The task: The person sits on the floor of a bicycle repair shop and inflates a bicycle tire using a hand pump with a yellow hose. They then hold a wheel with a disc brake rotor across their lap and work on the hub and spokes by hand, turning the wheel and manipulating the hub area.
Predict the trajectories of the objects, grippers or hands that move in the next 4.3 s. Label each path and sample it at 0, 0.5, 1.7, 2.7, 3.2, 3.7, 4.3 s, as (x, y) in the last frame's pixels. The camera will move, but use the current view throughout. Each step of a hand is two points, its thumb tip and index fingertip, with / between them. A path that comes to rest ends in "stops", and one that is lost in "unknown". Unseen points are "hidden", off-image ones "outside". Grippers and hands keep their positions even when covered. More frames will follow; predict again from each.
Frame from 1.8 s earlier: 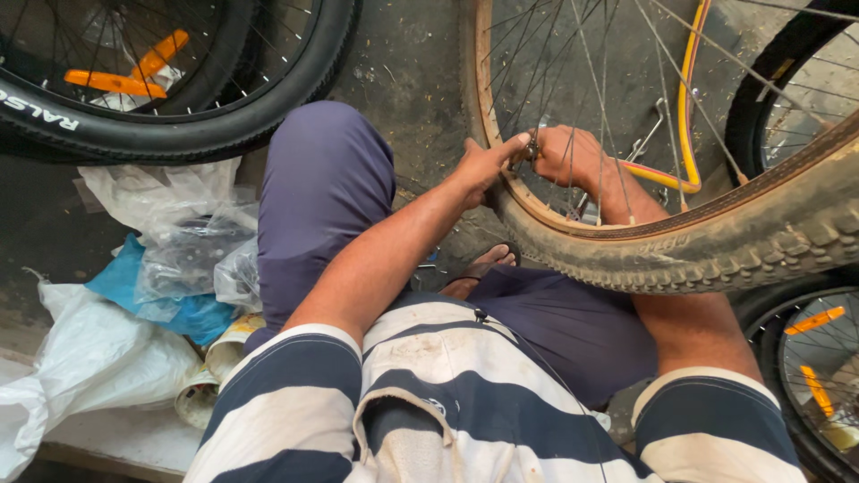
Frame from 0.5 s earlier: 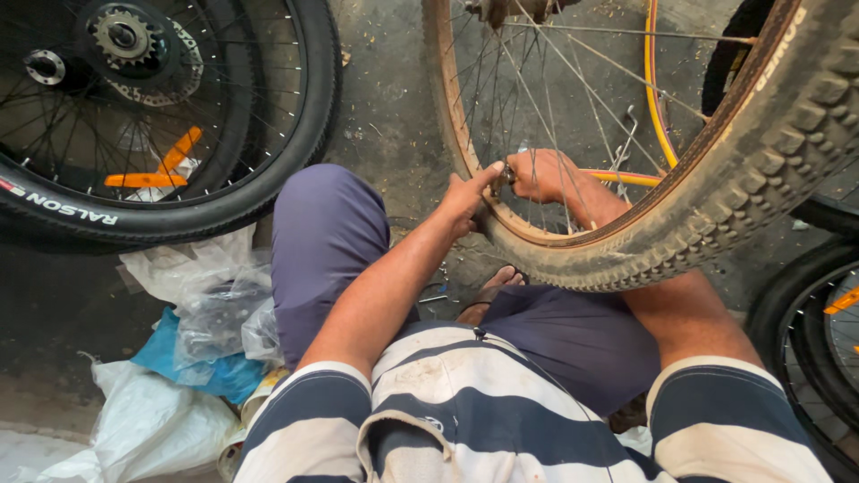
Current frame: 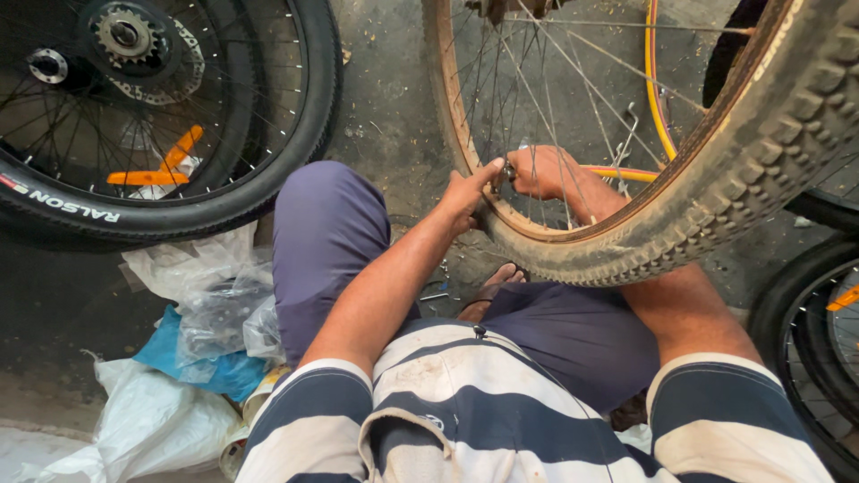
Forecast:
yellow air hose with brass nozzle: (509, 170) (511, 122) (651, 134) (645, 98) (524, 122) (523, 123) (519, 131)
dusty front bicycle wheel on red fork: (604, 70) (595, 41) outside (592, 45) (594, 49) (593, 57) (593, 66)
left hand: (501, 158)/(471, 167) (487, 117)/(439, 112) (568, 158)/(579, 146) (506, 125)/(467, 129) (507, 110)/(471, 116) (501, 112)/(472, 131) (502, 113)/(476, 128)
right hand: (520, 179)/(516, 172) (513, 130)/(522, 118) (637, 129)/(642, 125) (647, 86)/(680, 69) (547, 122)/(541, 101) (550, 117)/(540, 106) (543, 115)/(537, 114)

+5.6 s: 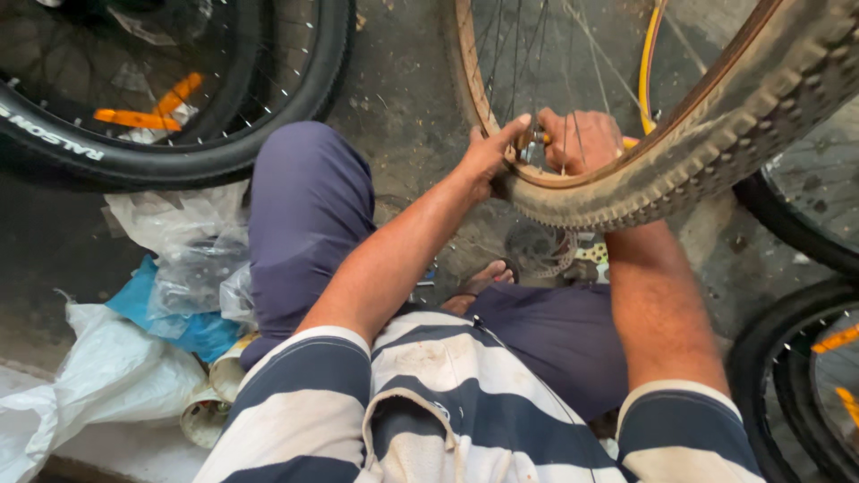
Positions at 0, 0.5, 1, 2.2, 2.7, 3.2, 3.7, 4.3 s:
yellow air hose with brass nozzle: (532, 137) (531, 136) (529, 135) (808, 189) (785, 225) (803, 270) (814, 289) (796, 271)
dusty front bicycle wheel on red fork: (624, 54) (633, 27) (631, 32) outside outside outside stops
left hand: (526, 117)/(495, 124) (523, 114)/(492, 119) (525, 111)/(497, 118) (603, 155)/(606, 113) (624, 144)/(618, 123) (514, 173)/(510, 155) (490, 204)/(498, 177) (469, 189)/(473, 157)
right hand: (556, 135)/(550, 124) (553, 143)/(547, 124) (553, 140)/(544, 120) (773, 162)/(810, 167) (763, 194)/(792, 205) (809, 238)/(815, 250) (821, 255)/(826, 267) (807, 230)/(819, 243)

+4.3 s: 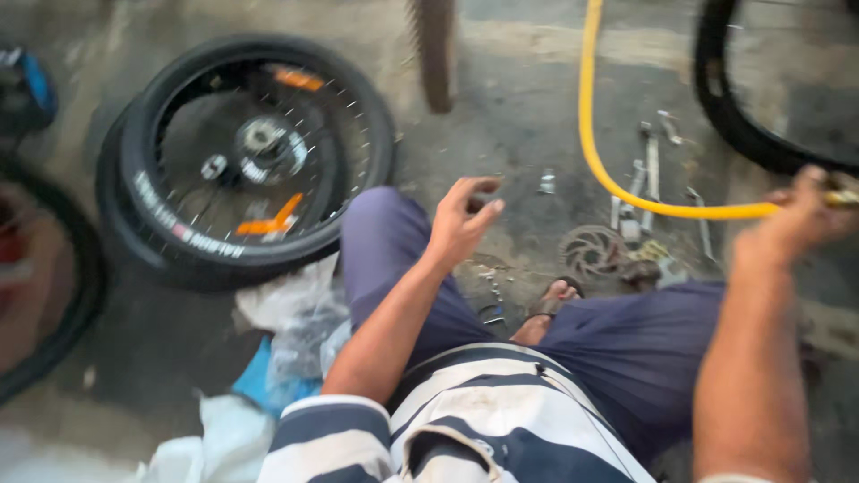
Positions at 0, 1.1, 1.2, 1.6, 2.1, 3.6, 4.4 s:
yellow air hose with brass nozzle: (835, 199) (828, 169) (825, 172) (825, 180) (820, 179) (815, 174) (808, 175)
left hand: (498, 207)/(494, 184) (547, 222)/(538, 203) (531, 205)/(528, 191) (436, 187)/(451, 179) (522, 219)/(533, 218) (509, 168)/(511, 165) (506, 173)/(508, 179)
right hand: (817, 160)/(838, 168) (779, 151)/(813, 156) (777, 155)/(813, 158) (778, 162)/(816, 164) (776, 157)/(813, 161) (767, 157)/(813, 157) (764, 157)/(807, 158)

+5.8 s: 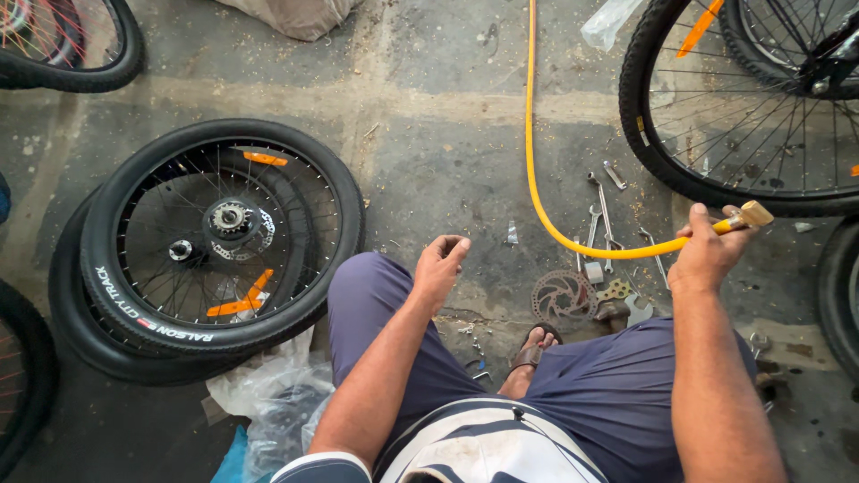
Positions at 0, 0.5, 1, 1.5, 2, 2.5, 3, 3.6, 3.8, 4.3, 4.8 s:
yellow air hose with brass nozzle: (741, 219) (751, 218) (755, 217) (764, 223) (773, 227) (769, 228) (769, 229) (763, 218) (775, 227) (780, 226) (757, 224)
left hand: (467, 241)/(467, 243) (466, 241)/(466, 243) (467, 241)/(468, 242) (467, 241)/(467, 243) (468, 243)/(467, 244) (467, 242)/(466, 242) (466, 243)/(465, 242) (465, 244)/(463, 242) (466, 243)/(462, 242) (470, 247)/(462, 244) (481, 230)/(467, 216)
right hand: (698, 208)/(731, 206) (746, 206)/(742, 206) (748, 205)/(742, 209) (761, 204)/(747, 217) (770, 208)/(760, 218) (762, 208)/(755, 220) (762, 208)/(755, 220) (764, 202)/(747, 207) (788, 210)/(745, 222) (792, 212)/(744, 226) (771, 206)/(729, 220)

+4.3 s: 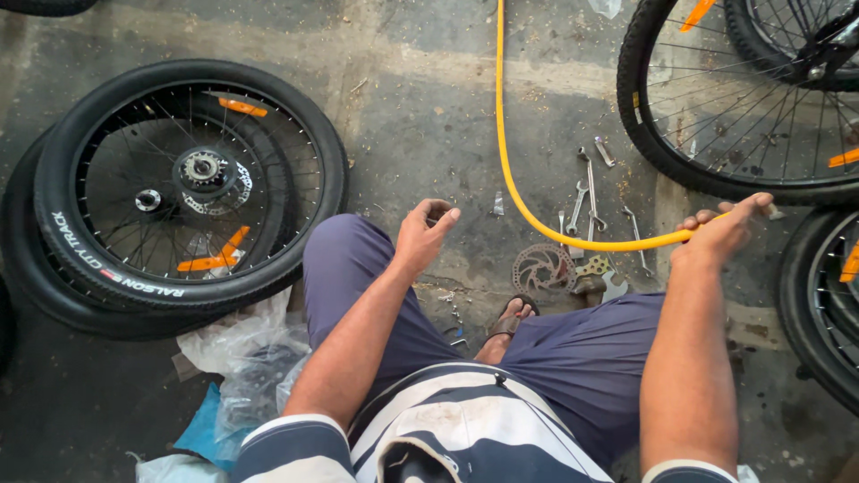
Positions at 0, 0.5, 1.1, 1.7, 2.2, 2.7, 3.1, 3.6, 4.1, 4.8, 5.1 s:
yellow air hose with brass nozzle: (760, 209) (740, 206) (648, 149) (567, 109) (575, 106) (520, 150) (537, 137) (581, 138) (489, 187) stops
dusty rear bicycle wheel with colorful hub tuft: hidden (537, 29) (537, 29) (520, 5) (535, 33) (499, 98) (499, 99) (487, 110) (490, 112) (478, 119) (485, 116)
left hand: (457, 212)/(449, 209) (470, 195)/(456, 180) (523, 83)/(466, 44) (489, 126)/(457, 113) (481, 153)/(431, 116) (472, 175)/(477, 168) (498, 181)/(493, 180) (456, 198)/(463, 188) (456, 201)/(470, 182) (443, 198)/(464, 186) (452, 200)/(465, 180)
right hand: (773, 196)/(726, 208) (755, 189)/(713, 201) (630, 144)/(644, 151) (550, 116)/(576, 118) (557, 101)/(580, 116) (525, 141)/(521, 159) (526, 146)/(544, 136) (564, 140)/(585, 139) (493, 185)/(496, 179) stops

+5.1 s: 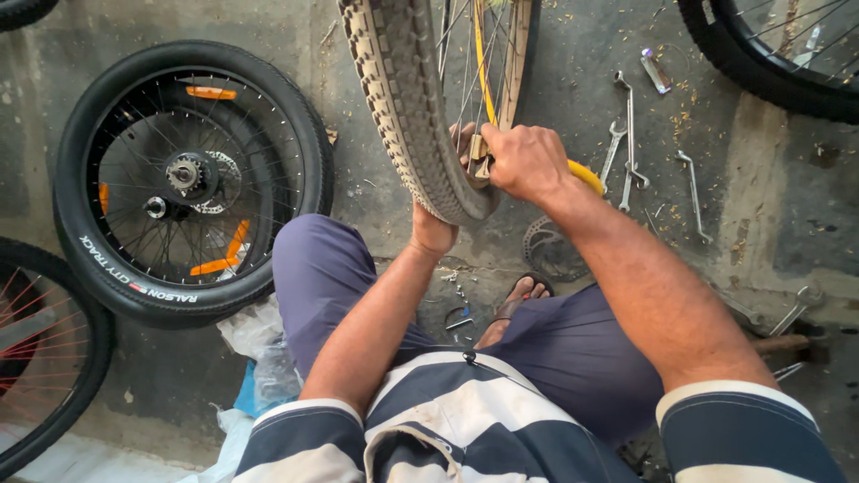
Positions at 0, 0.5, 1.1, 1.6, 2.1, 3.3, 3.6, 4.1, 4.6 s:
yellow air hose with brass nozzle: (479, 152) (474, 149) (475, 147) (478, 146) (487, 142) stops
dusty rear bicycle wheel with colorful hub tuft: (439, 81) (441, 58) (442, 52) (449, 60) (457, 59) (462, 53) (462, 52) (464, 56) (451, 60)
left hand: (431, 180)/(452, 145) (425, 172)/(447, 143) (421, 168)/(458, 136) (419, 166)/(457, 138) (416, 155)/(464, 135) (418, 154)/(465, 132) (417, 153)/(463, 130) (418, 152)/(458, 131) (445, 186)/(445, 144)
right hand: (486, 152)/(489, 139) (480, 152)/(489, 141) (482, 151)/(486, 139) (491, 152)/(473, 128) (501, 148)/(495, 133) stops

